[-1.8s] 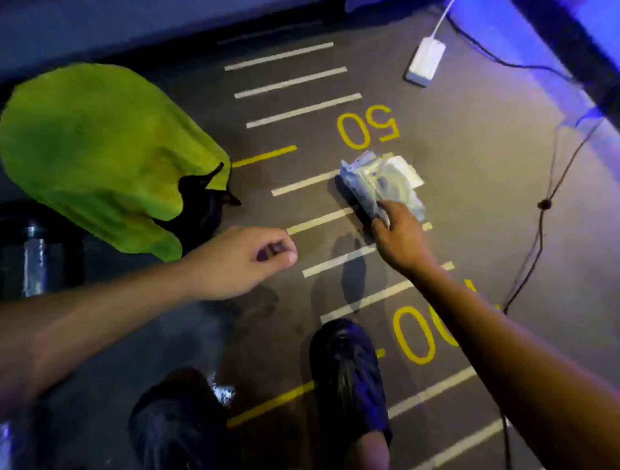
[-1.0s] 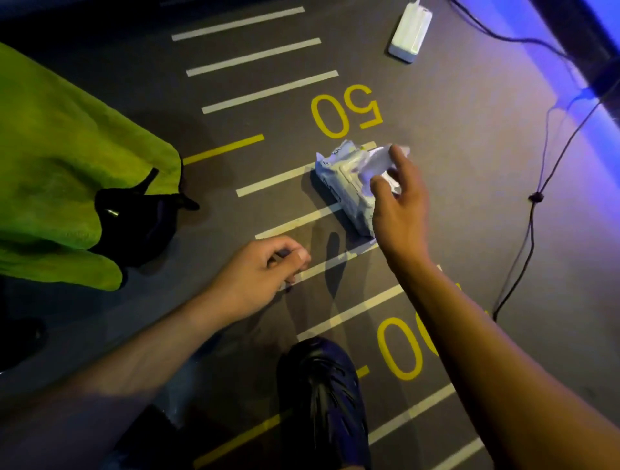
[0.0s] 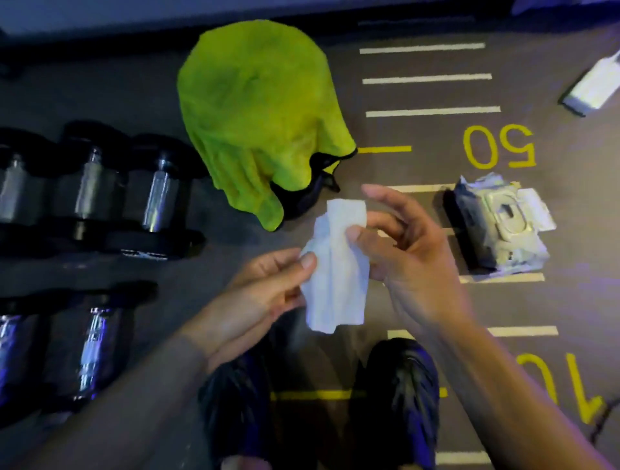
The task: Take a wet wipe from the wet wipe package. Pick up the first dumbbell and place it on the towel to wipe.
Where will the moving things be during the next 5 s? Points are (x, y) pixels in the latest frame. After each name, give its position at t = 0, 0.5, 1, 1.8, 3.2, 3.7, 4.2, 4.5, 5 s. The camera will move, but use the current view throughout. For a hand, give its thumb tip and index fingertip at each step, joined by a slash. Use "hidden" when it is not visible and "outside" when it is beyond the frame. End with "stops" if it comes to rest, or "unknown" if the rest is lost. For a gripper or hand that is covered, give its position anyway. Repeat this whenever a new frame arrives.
white wet wipe: (335, 266) (278, 256) (228, 261) (193, 325) (329, 134) (332, 26) (252, 5) (245, 16) (225, 32)
black dumbbell with chrome handle: (93, 351) (93, 351) (93, 351) (93, 351) outside outside outside outside outside
left hand: (326, 262)/(333, 262) (277, 247)/(275, 243) (206, 250)/(214, 246) (113, 355)/(117, 353) outside outside outside outside outside
right hand: (346, 232)/(362, 195) (297, 240)/(290, 240) (252, 246)/(246, 240) (193, 306)/(187, 307) (352, 125)/(340, 114) (348, 4)/(331, 38) outside/(265, 34) (247, 12)/(241, 46) (229, 74)/(213, 60)

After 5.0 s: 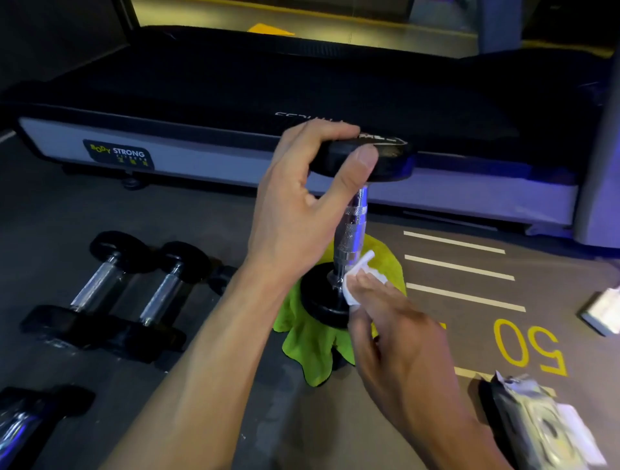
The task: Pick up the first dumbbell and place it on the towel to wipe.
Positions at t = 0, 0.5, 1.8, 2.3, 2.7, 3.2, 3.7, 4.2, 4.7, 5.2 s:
white wet wipe: (360, 276) (315, 276) (326, 281) (325, 283) (417, 268) (348, 257) (375, 223) (344, 247) (355, 256) (362, 226)
black dumbbell with chrome handle: (352, 231) (354, 240) (357, 227) (363, 235) (362, 234) (362, 224) (361, 225) (360, 221) (362, 232) (360, 228)
left hand: (363, 150)/(357, 135) (372, 161)/(366, 140) (371, 149)/(363, 139) (387, 159)/(380, 142) (388, 152)/(378, 139) (394, 141)/(383, 132) (394, 137)/(384, 130) (384, 138)/(375, 130) (397, 150)/(388, 136) (389, 142)/(382, 132)
right hand: (361, 308)/(342, 283) (310, 320)/(296, 294) (325, 304)/(319, 308) (328, 300)/(318, 300) (425, 253)/(414, 280) (347, 266)/(336, 251) (368, 217)/(362, 219) (343, 258)/(327, 253) (364, 241)/(352, 234) (374, 211)/(369, 204)

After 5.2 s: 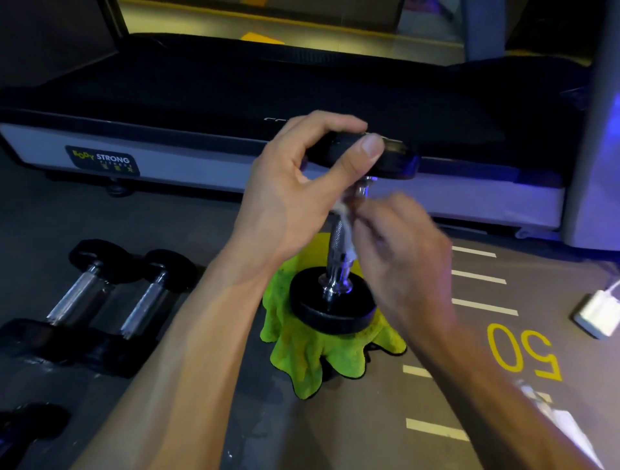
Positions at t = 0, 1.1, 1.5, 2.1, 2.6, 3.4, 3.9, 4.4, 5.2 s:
white wet wipe: (347, 231) (337, 204) (330, 225) (366, 180) (350, 200) (343, 247) (318, 286) (300, 289) (310, 277)
black dumbbell with chrome handle: (344, 233) (332, 221) (331, 222) (332, 227) (335, 221) (331, 224) stops
left hand: (371, 141)/(364, 132) (339, 130)/(340, 124) (336, 130)/(337, 125) (326, 129)/(334, 125) (343, 128)/(351, 124) (324, 135)/(333, 129) (323, 137)/(334, 130) stops
right hand: (359, 215)/(354, 208) (332, 228)/(317, 213) (325, 242)/(307, 224) (366, 189)/(359, 183) (341, 216)/(332, 210) (343, 266)/(337, 263) (327, 289)/(305, 294) (308, 296)/(293, 296) (309, 290)/(305, 293)

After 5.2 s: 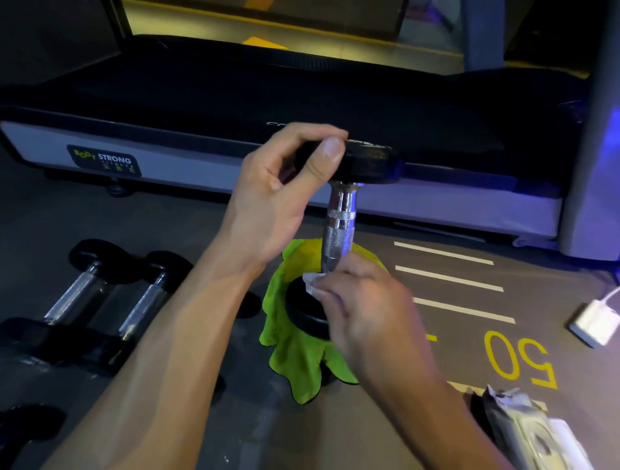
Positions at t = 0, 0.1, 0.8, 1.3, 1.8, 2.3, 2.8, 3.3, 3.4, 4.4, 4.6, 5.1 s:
white wet wipe: (313, 282) (304, 278) (317, 241) (323, 214) (354, 240) (336, 205) (332, 206) (328, 207) (337, 196) (327, 196) (319, 213) (368, 222)
right hand: (312, 295)/(308, 298) (309, 300)/(305, 302) (324, 244)/(318, 239) (338, 213)/(335, 206) (373, 206)/(373, 203) (342, 218)/(328, 222) (330, 189)/(327, 217) (334, 194)/(318, 218) (332, 187)/(325, 207) (344, 186)/(325, 194) (343, 195)/(325, 211) (381, 198)/(355, 212)

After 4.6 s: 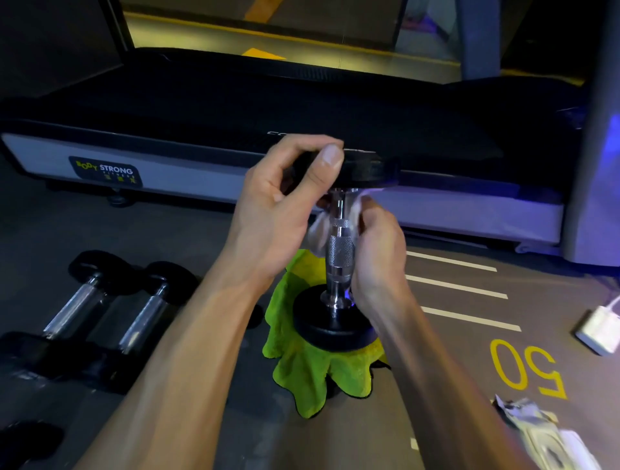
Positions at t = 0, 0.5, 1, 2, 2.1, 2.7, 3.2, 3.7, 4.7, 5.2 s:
white wet wipe: (325, 225) (374, 233) (358, 287) (331, 317) (340, 317) (391, 286) (360, 274) (375, 233) (340, 268) (360, 232)
left hand: (330, 153)/(340, 150) (330, 154)/(350, 155) (328, 149)/(341, 145) (334, 158)/(345, 158) (334, 160)/(347, 157) (354, 163)/(342, 155) (356, 163)/(353, 156) (353, 160)/(348, 154) (352, 153)/(345, 148) (350, 156)/(344, 150)
right hand: (347, 206)/(330, 223) (387, 209)/(360, 223) (354, 291)/(339, 294) (359, 334)/(321, 334) (369, 326)/(332, 326) (405, 277)/(391, 268) (345, 258)/(341, 253) (382, 214)/(384, 208) (335, 283)/(322, 260) (363, 232)/(357, 210)

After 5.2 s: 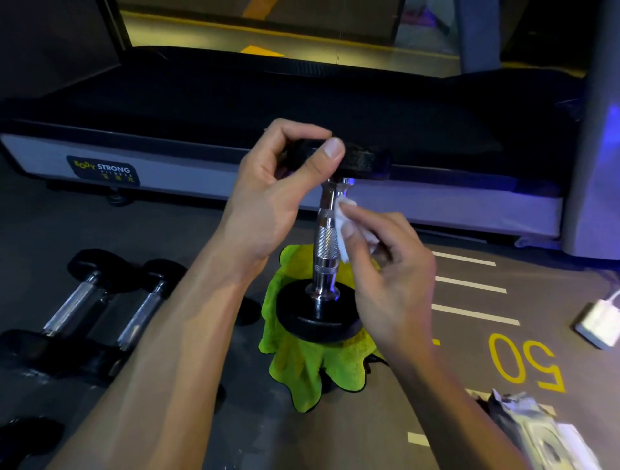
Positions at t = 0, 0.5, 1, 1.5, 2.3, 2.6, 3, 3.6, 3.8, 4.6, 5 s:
white wet wipe: (349, 225) (329, 198) (357, 219) (354, 200) (361, 201) (347, 198) (354, 191) (357, 191) (346, 200) (331, 196) (351, 205)
left hand: (335, 148)/(330, 143) (329, 147)/(325, 143) (333, 145)/(323, 143) (333, 153)/(324, 145) (335, 152)/(325, 145) (336, 150)/(326, 145) (328, 150)/(319, 143) (335, 154)/(323, 145) (333, 156)/(321, 149) (332, 145)/(318, 141) (336, 159)/(320, 152)
right hand: (352, 226)/(345, 203) (331, 217)/(321, 199) (366, 219)/(361, 192) (350, 213)/(344, 185) (387, 185)/(359, 188) (349, 200)/(346, 194) (330, 185)/(344, 183) (339, 197)/(349, 187) (355, 182)/(320, 193) (329, 199)/(339, 179) (343, 181)/(315, 211)

